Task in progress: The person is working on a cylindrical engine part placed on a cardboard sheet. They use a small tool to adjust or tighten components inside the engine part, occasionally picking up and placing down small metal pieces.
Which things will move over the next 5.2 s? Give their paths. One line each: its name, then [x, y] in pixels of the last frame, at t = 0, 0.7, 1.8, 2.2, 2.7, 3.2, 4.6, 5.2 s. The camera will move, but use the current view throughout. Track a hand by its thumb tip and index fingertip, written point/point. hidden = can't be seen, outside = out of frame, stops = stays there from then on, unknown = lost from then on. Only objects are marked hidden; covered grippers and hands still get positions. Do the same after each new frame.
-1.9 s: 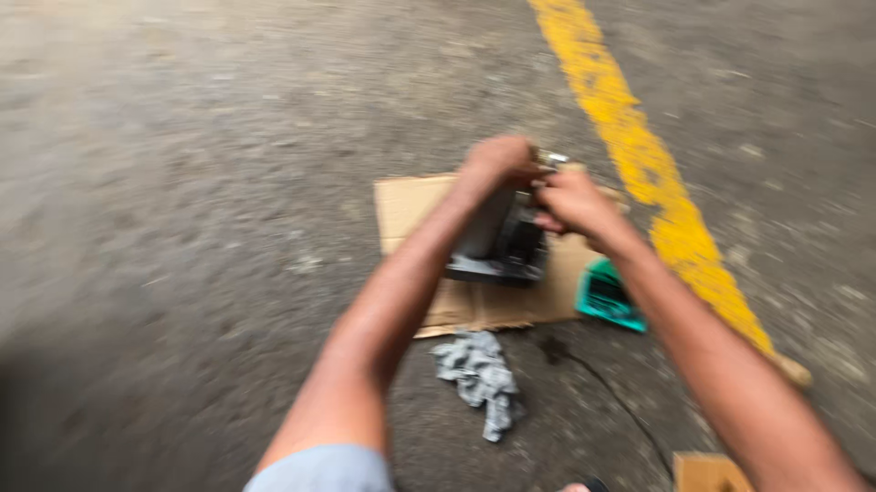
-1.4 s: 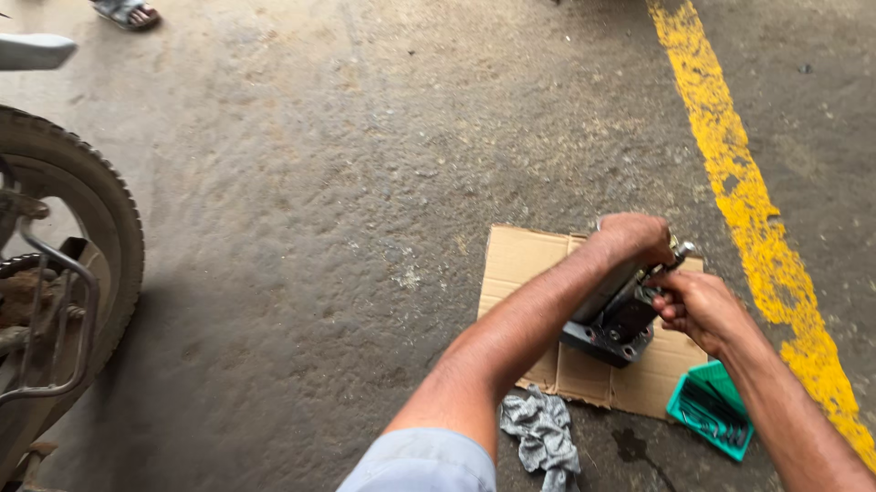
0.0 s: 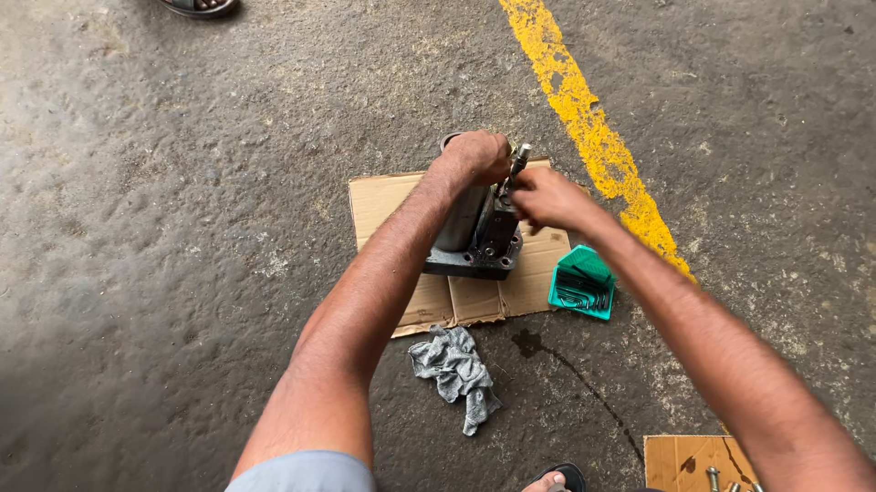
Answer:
left hand: [504, 159]/[493, 159] [503, 174]/[502, 175] [494, 168]/[491, 168] [494, 171]/[493, 168] [496, 173]/[493, 169] [496, 176]/[501, 176] [490, 188]/[505, 173] [505, 163]/[503, 165]
right hand: [516, 198]/[517, 205] [533, 179]/[525, 175] [516, 186]/[527, 187] [517, 185]/[526, 188] [506, 176]/[499, 188] [504, 178]/[499, 183] [530, 174]/[526, 168] [527, 176]/[531, 176]

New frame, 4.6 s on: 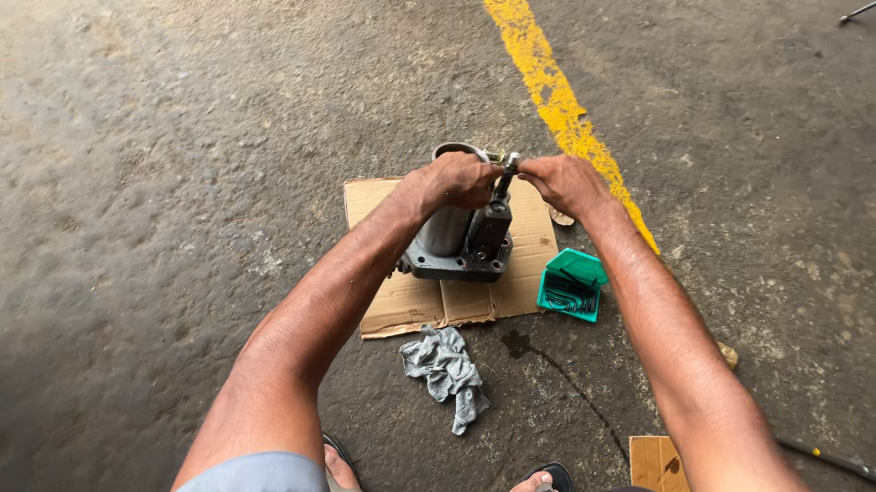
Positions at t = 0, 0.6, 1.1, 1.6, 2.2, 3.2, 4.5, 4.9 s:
small black hex key: [509, 168] [507, 170] [501, 178] [502, 181] [504, 184] [506, 188] [502, 180] [499, 180]
left hand: [481, 189]/[496, 176] [497, 166]/[494, 168] [487, 170]/[488, 170] [494, 181]/[479, 171] [492, 179]/[481, 172] [491, 196]/[482, 198] [480, 173]/[484, 174] [478, 173]/[482, 175]
right hand: [520, 177]/[516, 172] [517, 178]/[521, 179] [509, 184]/[510, 192] [499, 181]/[494, 194] [506, 189]/[509, 196] [516, 192]/[503, 180] [514, 183]/[515, 187] [512, 186]/[513, 190]

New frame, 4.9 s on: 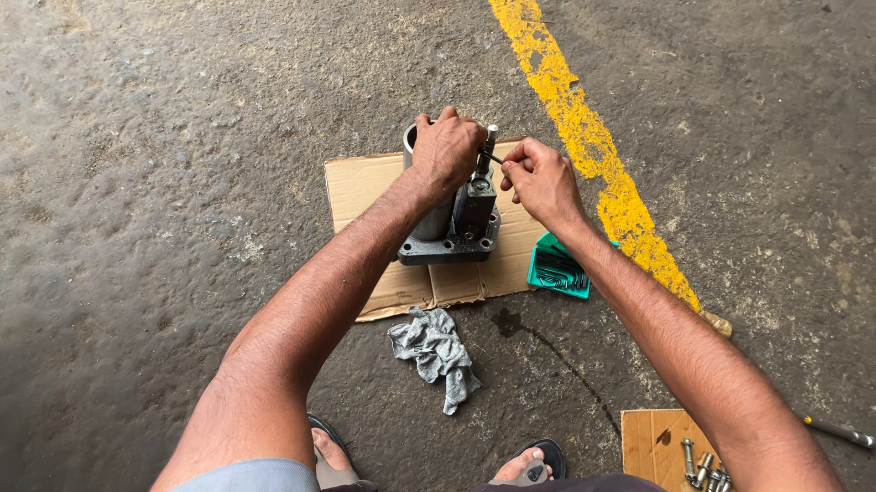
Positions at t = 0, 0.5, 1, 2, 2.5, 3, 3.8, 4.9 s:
small black hex key: [494, 159] [488, 168] [482, 173] [475, 185] [482, 178] [485, 175] [491, 168] [499, 160]
left hand: [472, 152]/[476, 153] [470, 156]/[478, 155] [467, 153]/[473, 152] [475, 158]/[467, 159] [475, 158]/[471, 158] [477, 157]/[467, 160] [476, 156]/[468, 161] [474, 174]/[466, 170]
right hand: [507, 164]/[509, 169] [494, 175]/[495, 174] [487, 176]/[484, 178] [480, 179]/[474, 180] [491, 185]/[485, 190] [466, 180]/[456, 186] [496, 176]/[492, 183] [511, 161]/[510, 158]

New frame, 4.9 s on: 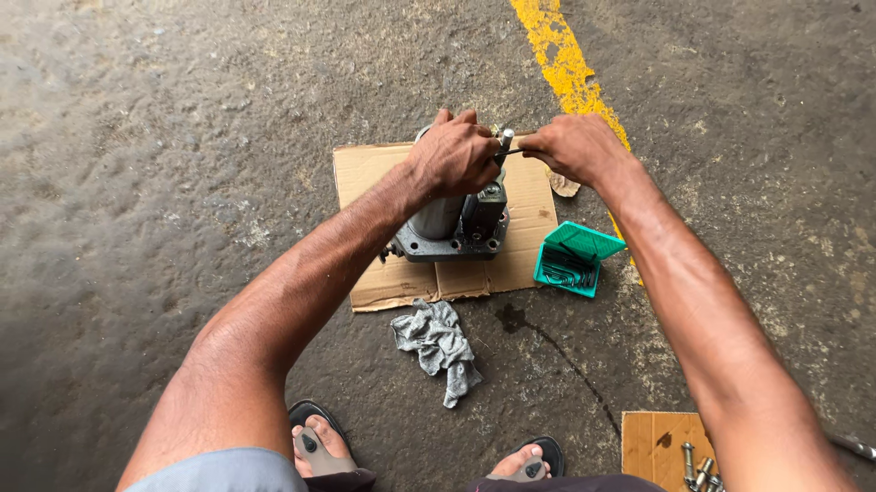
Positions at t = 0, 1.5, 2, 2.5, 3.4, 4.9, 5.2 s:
small black hex key: [513, 152] [504, 169] [501, 171] hidden hidden [508, 158] [502, 165]
left hand: [487, 166]/[480, 161] [488, 150]/[491, 156] [494, 142]/[493, 144] [496, 144]/[494, 146] [496, 143]/[494, 148] [492, 150]/[493, 149] [489, 149]/[490, 148]
right hand: [526, 153]/[525, 151] [507, 180]/[517, 185] [508, 181]/[517, 187] [493, 182]/[482, 190] [482, 181]/[476, 190] [519, 168]/[514, 164] [507, 176]/[507, 177]

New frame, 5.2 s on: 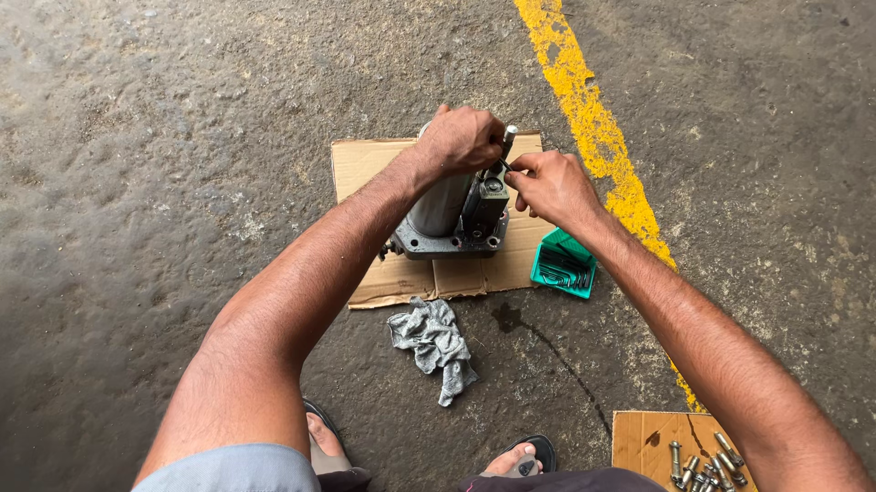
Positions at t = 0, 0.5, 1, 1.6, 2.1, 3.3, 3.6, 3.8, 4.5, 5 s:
left hand: [492, 149]/[493, 148] [497, 149]/[495, 146] [492, 148]/[493, 143] [495, 148]/[490, 148] [497, 139]/[497, 143] [492, 149]/[493, 146] [493, 149]/[491, 146] [486, 147]/[475, 141] [486, 162]/[484, 159] [479, 148]/[483, 150]
right hand: [510, 177]/[508, 178] [489, 174]/[485, 187] [500, 184]/[497, 185] [487, 175]/[478, 187] [501, 179]/[500, 194] [511, 177]/[508, 192] [512, 182]/[515, 189] [520, 193]/[525, 192] [528, 159]/[520, 159] [528, 165]/[523, 164]

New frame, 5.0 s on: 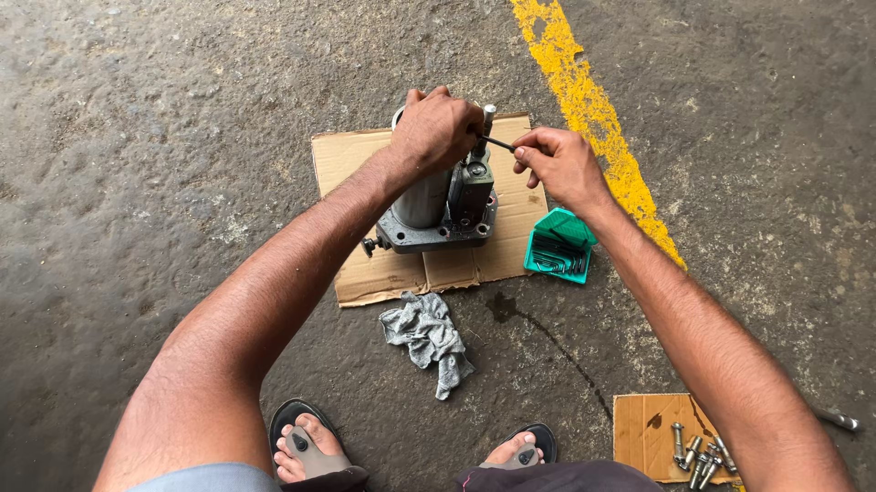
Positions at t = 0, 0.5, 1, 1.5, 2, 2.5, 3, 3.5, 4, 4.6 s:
small black hex key: [498, 144] [485, 145] [488, 145] [479, 149] [475, 156] [483, 154] [492, 151] [497, 135] [497, 143] [487, 152]
right hand: [521, 151]/[516, 150] [496, 162]/[498, 166] [494, 158]/[503, 158] [489, 150]/[483, 160] [483, 150]/[486, 158] [480, 156]/[473, 162] [503, 167]/[497, 156] [508, 137]/[497, 129] [514, 150]/[509, 148] [496, 159]/[497, 164]

